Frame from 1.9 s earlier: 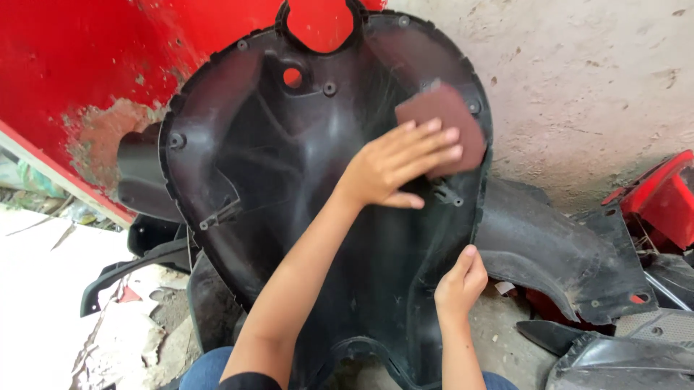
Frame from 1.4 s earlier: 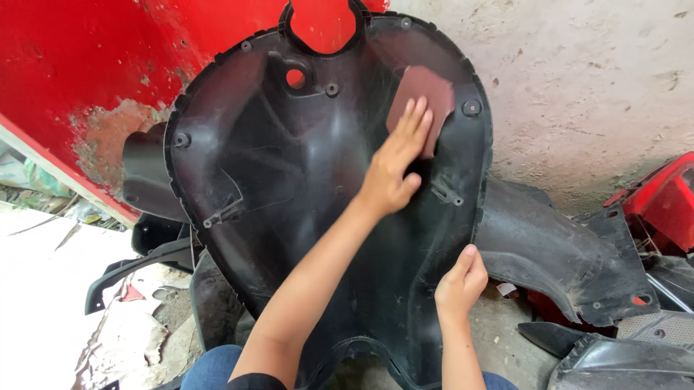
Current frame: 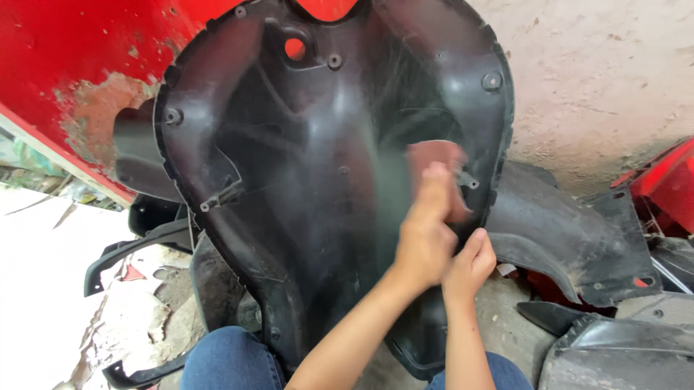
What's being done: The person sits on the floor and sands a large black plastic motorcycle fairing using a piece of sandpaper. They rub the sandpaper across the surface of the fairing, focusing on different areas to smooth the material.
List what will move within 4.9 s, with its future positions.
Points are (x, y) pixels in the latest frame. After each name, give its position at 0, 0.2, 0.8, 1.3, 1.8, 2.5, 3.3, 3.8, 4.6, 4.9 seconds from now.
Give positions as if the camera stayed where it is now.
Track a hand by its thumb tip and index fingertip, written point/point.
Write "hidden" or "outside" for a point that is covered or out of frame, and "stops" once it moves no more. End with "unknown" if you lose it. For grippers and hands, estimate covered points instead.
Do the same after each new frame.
reddish-brown sandpaper piece: (438, 180) (430, 183) (410, 147) (413, 177) (432, 198) (427, 197) (435, 222) (451, 209) (452, 209) (441, 229)
left hand: (448, 210)/(440, 169) (453, 219)/(443, 174) (416, 206)/(421, 156) (430, 218)/(425, 178) (447, 231)/(442, 191) (458, 236)/(440, 191) (458, 257)/(454, 226) (464, 240)/(472, 215) (465, 239)/(472, 215) (450, 259)/(458, 238)
right hand: (480, 230)/(466, 246) (485, 227)/(466, 235) (479, 229)/(465, 248) (483, 230)/(466, 246) (480, 232)/(462, 243) (493, 236)/(461, 225) (496, 224)/(476, 214) (500, 223)/(482, 215) (491, 224)/(475, 212) (492, 224)/(477, 214)

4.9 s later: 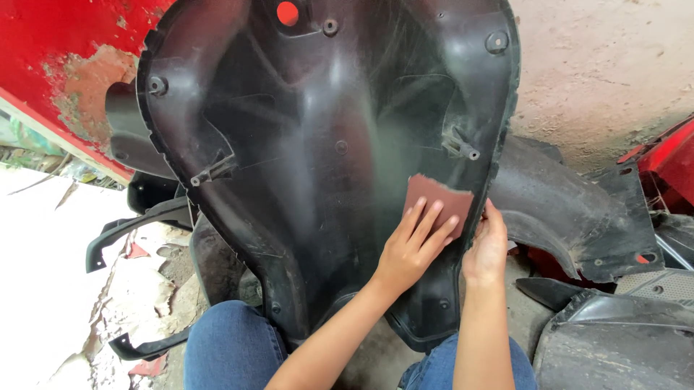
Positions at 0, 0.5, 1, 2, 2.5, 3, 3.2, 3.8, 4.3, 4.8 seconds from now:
reddish-brown sandpaper piece: (437, 208) (432, 217) (446, 189) (418, 238) (445, 193) (432, 202) (448, 182) (451, 177) (411, 212) (432, 214)
left hand: (446, 239)/(454, 217) (440, 247)/(449, 226) (457, 222)/(464, 196) (429, 266)/(433, 247) (455, 225)/(460, 202) (446, 233)/(446, 211) (462, 217)/(464, 194) (464, 210)/(467, 186) (429, 239)/(426, 213) (441, 242)/(444, 213)
right hand: (491, 203)/(476, 194) (487, 202)/(472, 197) (522, 203)/(466, 198) (567, 211)/(487, 207) (555, 209)/(489, 206) (552, 209)/(491, 201) (554, 210)/(492, 198) (548, 205)/(477, 192) (496, 183)/(462, 170) (494, 186)/(466, 172)

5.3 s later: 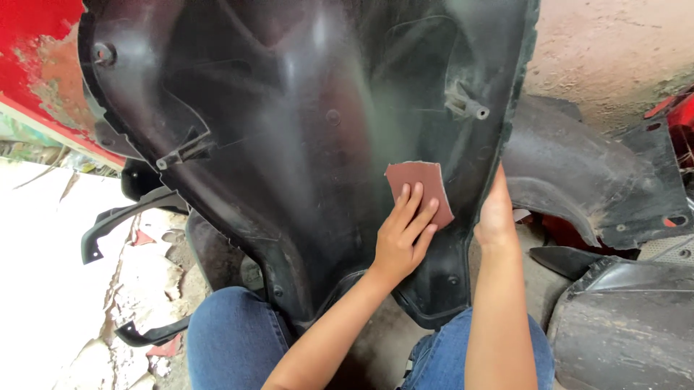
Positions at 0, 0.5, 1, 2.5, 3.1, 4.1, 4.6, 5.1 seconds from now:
reddish-brown sandpaper piece: (419, 195) (420, 169) (422, 142) (424, 103) (409, 165) (417, 163) (416, 179) (430, 188)
large black plastic motorcycle fairing: (333, 116) (335, 111) (335, 113) (334, 116) (332, 114) (336, 109) (333, 110) (345, 108)
left hand: (434, 220)/(435, 195) (431, 196)/(434, 170) (436, 171)/(438, 141) (445, 162)/(441, 112) (436, 205)/(428, 166) (438, 219)/(432, 164) (430, 247)/(430, 186) (426, 250)/(440, 199)
right hand: (497, 161)/(476, 144) (500, 159)/(475, 145) (499, 161)/(478, 144) (500, 160)/(468, 147) (497, 160)/(475, 144) (501, 164)/(471, 153) (498, 178)/(469, 169) (511, 187)/(487, 169)

